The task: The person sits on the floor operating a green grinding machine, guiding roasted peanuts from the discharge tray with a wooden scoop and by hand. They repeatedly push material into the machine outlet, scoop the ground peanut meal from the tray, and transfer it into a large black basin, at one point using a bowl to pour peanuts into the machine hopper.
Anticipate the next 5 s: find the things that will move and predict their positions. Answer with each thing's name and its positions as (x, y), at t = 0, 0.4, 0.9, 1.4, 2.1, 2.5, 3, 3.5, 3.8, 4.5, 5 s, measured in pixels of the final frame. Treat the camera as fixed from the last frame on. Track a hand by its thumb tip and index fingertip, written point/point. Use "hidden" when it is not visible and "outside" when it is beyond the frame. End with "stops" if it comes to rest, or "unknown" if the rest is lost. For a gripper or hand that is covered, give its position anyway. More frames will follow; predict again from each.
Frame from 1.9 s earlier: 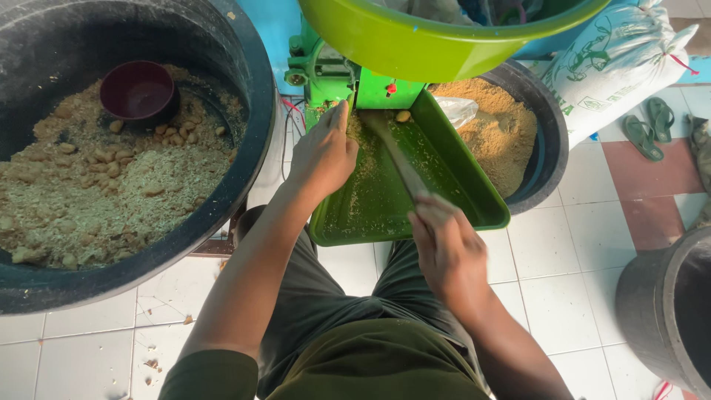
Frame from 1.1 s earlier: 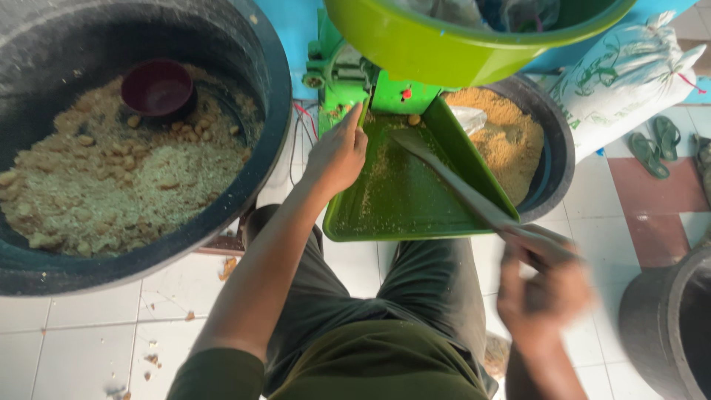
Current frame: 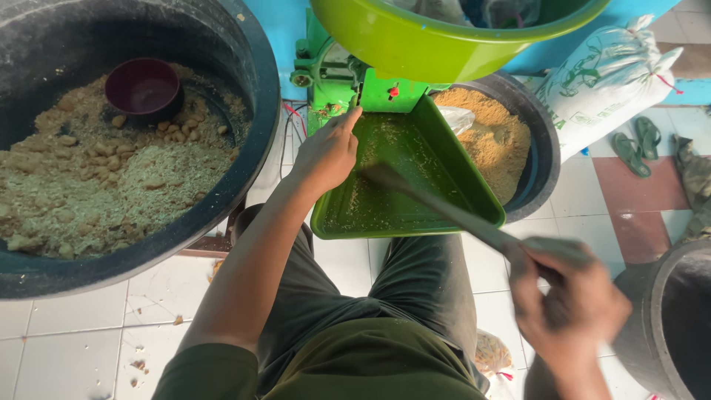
wooden spatula: (453, 216) (443, 179) (437, 159) (441, 153) (468, 202) (438, 145) (361, 99) stops
black bowl with maroon interior: (144, 91) (144, 91) (144, 91) (144, 91) (144, 91) (144, 91) (144, 91) (144, 91) (144, 91) (134, 93) (184, 83)
left hand: (352, 137)/(355, 106) (353, 134)/(356, 103) (350, 132)/(354, 104) (353, 131)/(356, 101) (351, 128)/(345, 92) (353, 145)/(327, 97) (357, 150)/(350, 97) (275, 176)/(274, 147) (244, 235)/(207, 198) (61, 206)/outside (119, 229)/(74, 216)
right hand: (517, 247)/(537, 246) (481, 213)/(494, 207) (456, 186)/(458, 176) (456, 181)/(460, 167) (522, 259)/(520, 248) (519, 180)/(519, 167) (539, 129)/(541, 117) (307, 266)/(267, 232) (228, 185)/(200, 211) (62, 88)/(109, 62) (174, 93)/(188, 89)

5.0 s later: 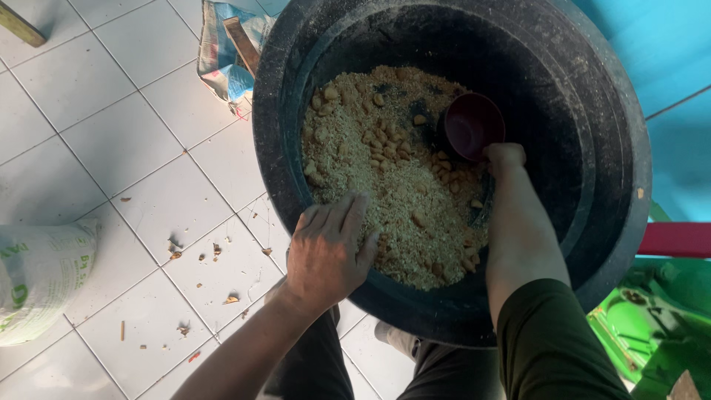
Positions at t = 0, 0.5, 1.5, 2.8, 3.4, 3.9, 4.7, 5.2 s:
black bowl with maroon interior: (472, 127) (458, 83) (423, 110) (424, 131) (475, 202) (510, 228) (566, 267) outside
left hand: (372, 235)/(363, 199) (341, 189)/(338, 157) (338, 179)/(339, 153) (325, 179)/(334, 155) (341, 162)/(343, 140) (338, 157)/(346, 140) (595, 234)/(558, 169) outside/(703, 385)
right hand: (475, 143)/(482, 146) (465, 88)/(486, 32) (413, 136)/(410, 62) (426, 156)/(397, 103) (469, 207)/(449, 162) (511, 217)/(499, 177) (638, 273)/(571, 242) outside

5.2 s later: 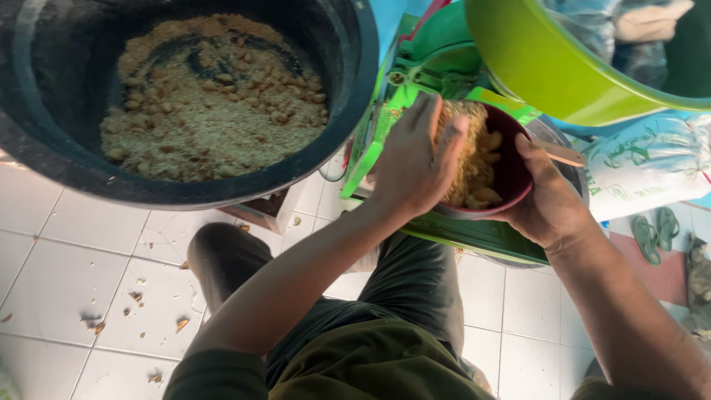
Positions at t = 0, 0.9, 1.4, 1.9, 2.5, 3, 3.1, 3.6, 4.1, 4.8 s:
wooden spatula: (544, 150) (544, 150) (544, 150) (544, 150) (478, 125) (511, 142) (523, 151) (507, 168) (472, 182) (477, 202)
black bowl with maroon interior: (480, 159) (512, 171) (509, 178) (382, 90) (194, 88) (194, 98) stops
left hand: (463, 127)/(436, 95) (455, 150)/(451, 128) (459, 164)/(457, 115) (344, 107)/(338, 131) (200, 102)/(207, 108) (372, 132)/(370, 120) (419, 167)/(416, 140) (424, 179)/(418, 149) (415, 191)/(411, 162) (412, 198)/(413, 168)
right hand: (525, 139)/(482, 128) (490, 204)/(537, 162) (497, 221)/(558, 187) (577, 170)/(645, 142) (575, 135)/(585, 154) (634, 151)/(635, 151) (643, 169)/(643, 175) (588, 192)/(608, 211) (533, 209)/(567, 221) (540, 216)/(572, 225)

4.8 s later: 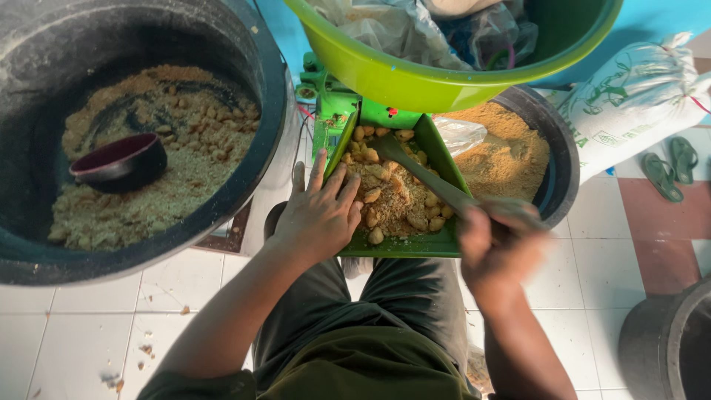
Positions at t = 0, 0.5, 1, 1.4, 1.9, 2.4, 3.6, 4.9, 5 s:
wooden spatula: (442, 189) (443, 181) (426, 170) (437, 179) (420, 166) (425, 189) (470, 186) (424, 190) (414, 185)
right hand: (467, 205)/(498, 208) (520, 215)/(543, 228) (473, 216)/(510, 225) (476, 208)/(511, 215) (458, 196)/(490, 207) (471, 219)/(499, 232) (548, 209)/(575, 218) (466, 249)/(500, 250) (452, 228)/(479, 229)

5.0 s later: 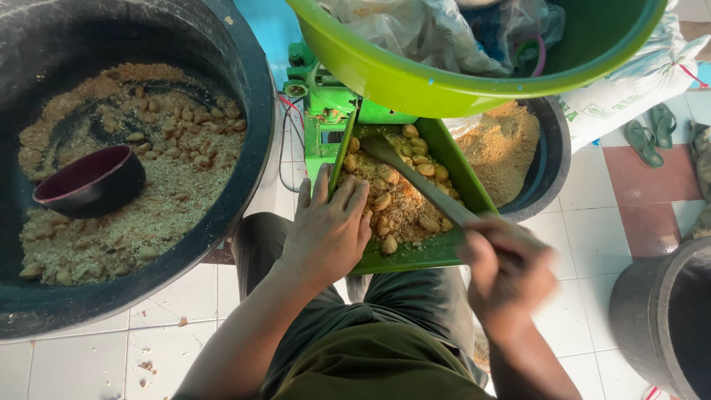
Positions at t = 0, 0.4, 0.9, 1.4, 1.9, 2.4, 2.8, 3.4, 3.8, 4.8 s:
wooden spatula: (437, 198) (427, 180) (440, 181) (482, 190) (488, 189) (499, 204) (480, 192) (464, 187) (468, 188) (515, 204)
right hand: (468, 231)/(498, 229) (454, 222)/(459, 209) (468, 226)/(471, 214) (521, 226)/(533, 218) (536, 227)/(543, 217) (545, 242)/(549, 224) (512, 229)/(518, 220) (509, 234)/(515, 229) (496, 224)/(505, 220) (573, 259)/(582, 248)

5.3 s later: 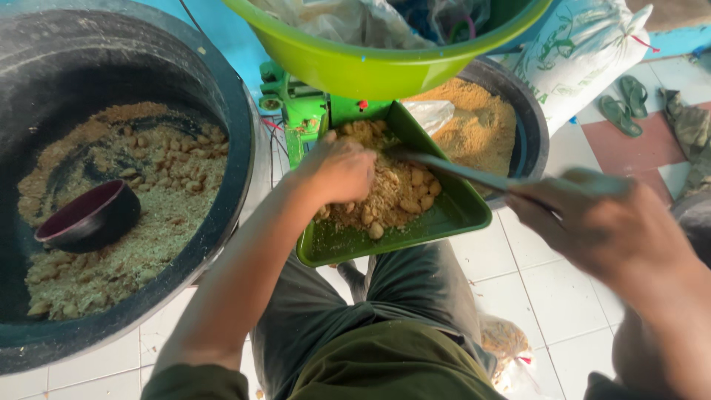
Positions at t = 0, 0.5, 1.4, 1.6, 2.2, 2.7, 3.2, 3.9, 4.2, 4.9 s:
wooden spatula: (480, 178) (451, 158) (438, 164) (457, 173) (432, 162) (415, 156) (423, 165) (416, 162) (435, 172) (414, 171)
left hand: (366, 171)/(365, 167) (365, 208)/(365, 183) (353, 369)/(367, 367) unknown
right hand: (520, 206)/(525, 188) (485, 186)/(488, 174) (477, 199)/(480, 187) (511, 214)/(514, 199) (472, 199)/(474, 186) (440, 185)/(442, 173) (465, 196)/(466, 184) (448, 194)/(450, 182) (472, 203)/(476, 192) (444, 197)/(447, 188)

